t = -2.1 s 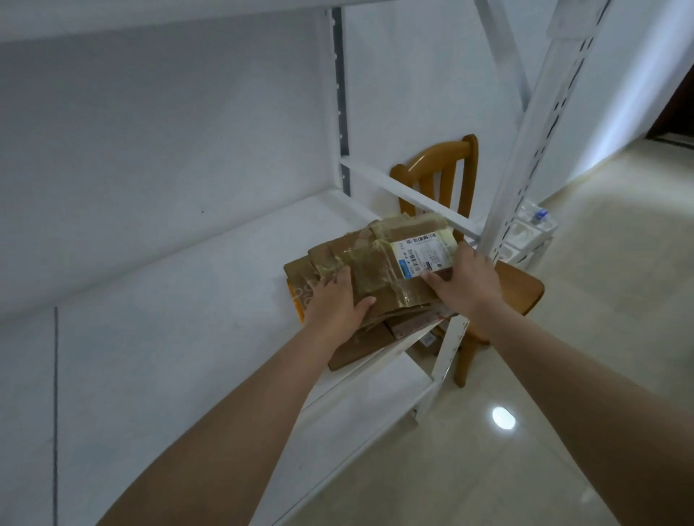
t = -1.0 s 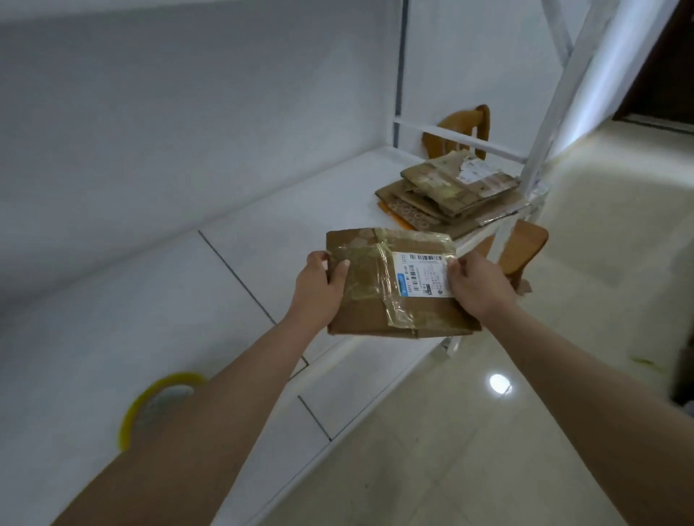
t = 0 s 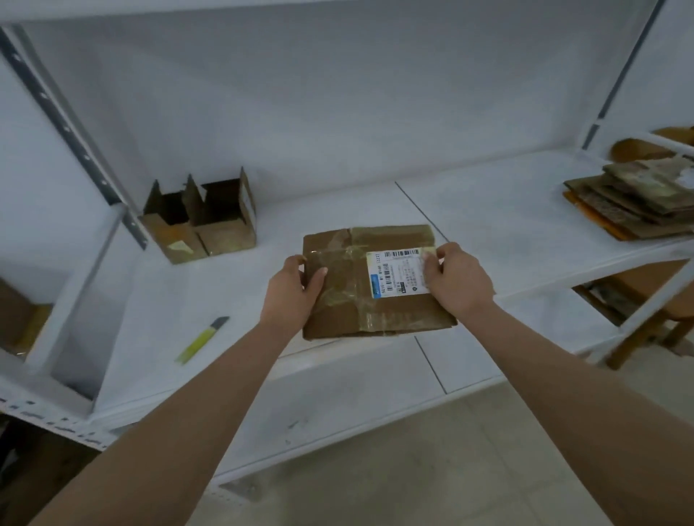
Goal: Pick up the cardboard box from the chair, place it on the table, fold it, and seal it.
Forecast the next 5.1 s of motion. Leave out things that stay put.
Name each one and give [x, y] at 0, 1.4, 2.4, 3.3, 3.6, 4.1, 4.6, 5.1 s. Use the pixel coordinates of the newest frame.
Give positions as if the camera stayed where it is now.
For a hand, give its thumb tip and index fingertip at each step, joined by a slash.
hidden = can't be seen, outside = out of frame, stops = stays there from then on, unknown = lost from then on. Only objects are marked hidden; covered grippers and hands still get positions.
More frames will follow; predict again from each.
small cardboard box with white shipping label: [374, 281] [282, 278] [293, 274] [292, 281] [295, 282] [295, 282] [294, 284] [258, 269]
yellow packing tape roll: [399, 290] [399, 290] [399, 290] [399, 290] [399, 290] [397, 288] [294, 228] [272, 223]
left hand: [322, 264]/[304, 257] [228, 235]/[242, 241] [269, 262]/[272, 228] [266, 244]/[271, 225] [297, 257]/[305, 234] [296, 257]/[305, 235] [296, 256]/[298, 229] [226, 195]/[279, 225]
right hand: [427, 249]/[437, 258] [330, 241]/[300, 257] [325, 251]/[329, 233] [325, 257]/[324, 251] [357, 246]/[353, 240] [391, 309]/[392, 288] [278, 204]/[299, 223] [243, 198]/[269, 225]

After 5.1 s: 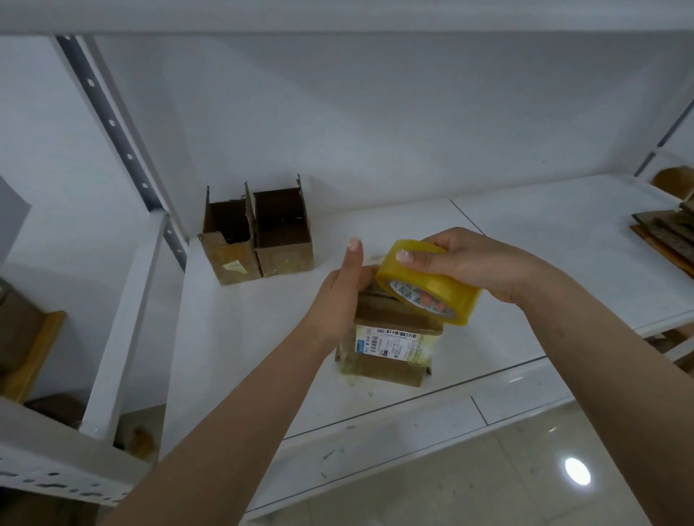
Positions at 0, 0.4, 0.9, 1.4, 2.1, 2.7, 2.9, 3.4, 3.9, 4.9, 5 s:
yellow packing tape roll: [428, 283] [427, 282] [410, 266] [420, 269] [393, 263] [391, 261] [390, 262] [397, 266] [426, 272] [485, 365] [477, 364]
left hand: [355, 238]/[407, 274] [375, 249]/[384, 266] [348, 255]/[368, 252] [326, 252]/[350, 252] [325, 284]/[340, 281] [345, 292]/[355, 312] [343, 297]/[339, 306] [384, 320]/[357, 247] [388, 343]/[388, 275] [371, 341]/[376, 258] [396, 357]/[398, 266]
right hand: [395, 250]/[395, 273] [394, 268]/[396, 282] [409, 257]/[403, 261] [391, 235]/[398, 255] [378, 229]/[393, 248] [372, 225]/[387, 246] [373, 227]/[385, 247] [377, 229]/[381, 246] [411, 237]/[422, 264] [434, 312]/[463, 339] [430, 311]/[458, 338]

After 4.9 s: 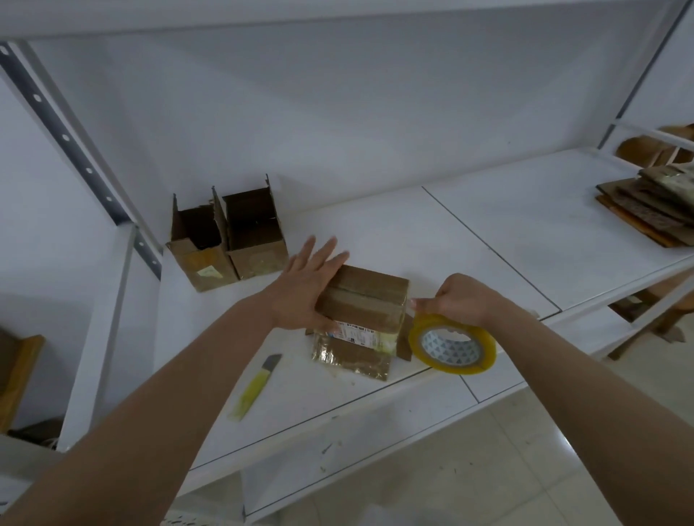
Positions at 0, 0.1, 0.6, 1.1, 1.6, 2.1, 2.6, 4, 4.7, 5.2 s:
yellow packing tape roll: [451, 342] [445, 341] [445, 345] [443, 344] [444, 344] [480, 343] [477, 347] [497, 363] [467, 350] [452, 349]
yellow utility knife: [256, 387] [256, 387] [256, 387] [259, 376] [380, 261] [395, 277] [401, 294] [388, 273] [350, 287] [379, 281]
left hand: [347, 331]/[346, 249] [371, 344]/[366, 255] [281, 303]/[265, 301] [256, 373]/[255, 368] [390, 260]/[396, 270] [403, 271]/[408, 290] [410, 290]/[400, 296] [402, 295]/[391, 272] [383, 307]/[376, 296] [422, 278]/[401, 303]
right hand: [406, 297]/[437, 320] [403, 296]/[432, 320] [406, 296]/[438, 319] [406, 296]/[437, 319] [405, 296]/[434, 320] [444, 308]/[447, 299] [439, 301]/[439, 307] [463, 313]/[459, 319] [425, 298]/[418, 306] [405, 291]/[405, 306]

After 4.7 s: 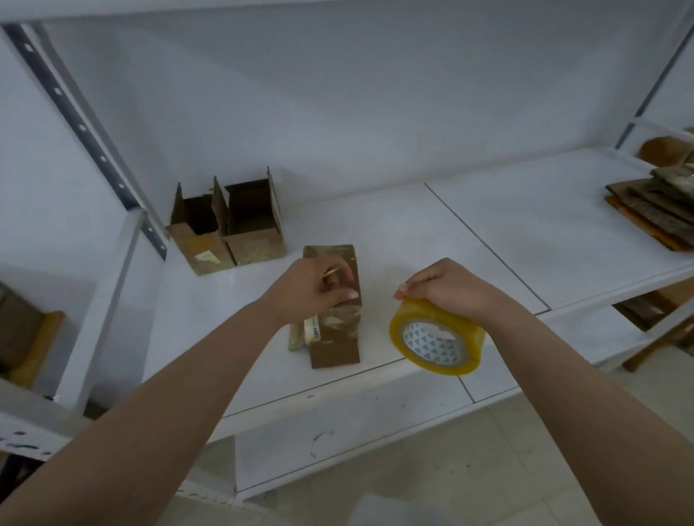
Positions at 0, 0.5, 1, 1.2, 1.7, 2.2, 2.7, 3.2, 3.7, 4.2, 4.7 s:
yellow packing tape roll: [436, 337] [417, 334] [411, 309] [426, 322] [424, 324] [410, 330] [411, 331] [397, 335] [428, 329] [448, 331] [437, 333]
yellow utility knife: [330, 273] [354, 267] [283, 257] [266, 293] [278, 309] [287, 325] [257, 291] [327, 280] [344, 303] [327, 278] [340, 275]
left hand: [358, 293]/[352, 281] [392, 264]/[374, 289] [307, 247]/[300, 274] [284, 277]/[279, 305] [292, 293]/[277, 323] [294, 302]/[298, 340] [271, 278]/[274, 289] [336, 270]/[334, 298] [360, 298]/[339, 322] [343, 273]/[331, 300] [360, 290]/[319, 265]
right hand: [398, 285]/[392, 293] [376, 277]/[376, 291] [386, 260]/[392, 276] [373, 286]/[394, 296] [370, 297]/[395, 301] [359, 301]/[381, 307] [360, 301]/[382, 308] [363, 305]/[362, 306] [380, 297]/[376, 305] [404, 295]/[405, 299] [398, 293]/[399, 298]

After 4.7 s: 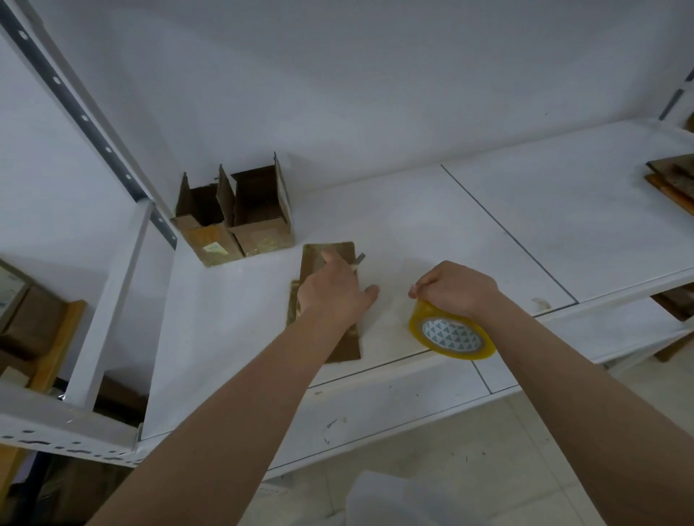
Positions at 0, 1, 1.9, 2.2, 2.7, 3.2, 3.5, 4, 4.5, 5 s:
small cardboard box with white shipping label: [327, 300] [360, 298] [348, 293] [348, 293] [348, 293] [348, 293] [348, 293] [348, 293] [352, 294] [356, 295]
yellow packing tape roll: [451, 329] [460, 308] [445, 284] [434, 288] [433, 308] [430, 321] [425, 321] [428, 323] [439, 320] [466, 320]
yellow utility knife: [347, 268] [384, 281] [360, 227] [354, 221] [257, 285] [287, 316] [309, 325] [311, 253] [369, 270] [385, 292]
left hand: [369, 283]/[325, 257] [394, 306]/[395, 262] [388, 204]/[387, 236] [392, 228]/[365, 244] [289, 280]/[271, 305] [311, 304]/[300, 330] [316, 303]/[327, 331] [316, 246]/[329, 270] [380, 258]/[374, 292] [404, 281]/[376, 307]
right hand: [409, 286]/[410, 291] [437, 258]/[428, 269] [412, 234]/[403, 236] [410, 242]/[404, 235] [382, 271]/[407, 283] [385, 291]/[407, 299] [382, 292]/[403, 298] [383, 292]/[403, 298] [406, 290]/[406, 286] [414, 284]/[413, 290]

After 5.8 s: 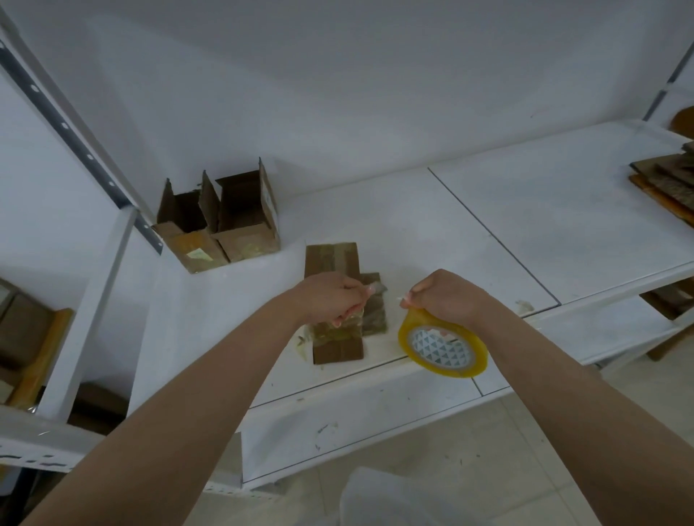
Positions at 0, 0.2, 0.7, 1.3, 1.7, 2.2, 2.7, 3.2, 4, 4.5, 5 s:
yellow packing tape roll: [442, 343] [443, 338] [464, 342] [448, 317] [442, 299] [448, 278] [456, 296] stops
yellow utility knife: [361, 293] [369, 300] [352, 275] [353, 254] [380, 254] [283, 250] hidden hidden [223, 353] stops
left hand: [377, 283]/[352, 311] [387, 290]/[357, 317] [367, 285]/[349, 296] [391, 250]/[376, 264] [415, 256]/[406, 277] [302, 249]/[312, 258] [264, 302]/[259, 285] [318, 325]/[317, 288] [301, 329]/[304, 328] [316, 334]/[295, 322] [329, 322]/[329, 280]
right hand: [399, 298]/[406, 310] [401, 293]/[401, 304] [429, 296]/[432, 305] [417, 262]/[411, 275] [418, 237]/[414, 259] [431, 262]/[436, 250] [373, 268]/[375, 249] [327, 327]/[342, 287] [329, 318]/[345, 282] [330, 319]/[345, 284] [333, 325]/[356, 288]

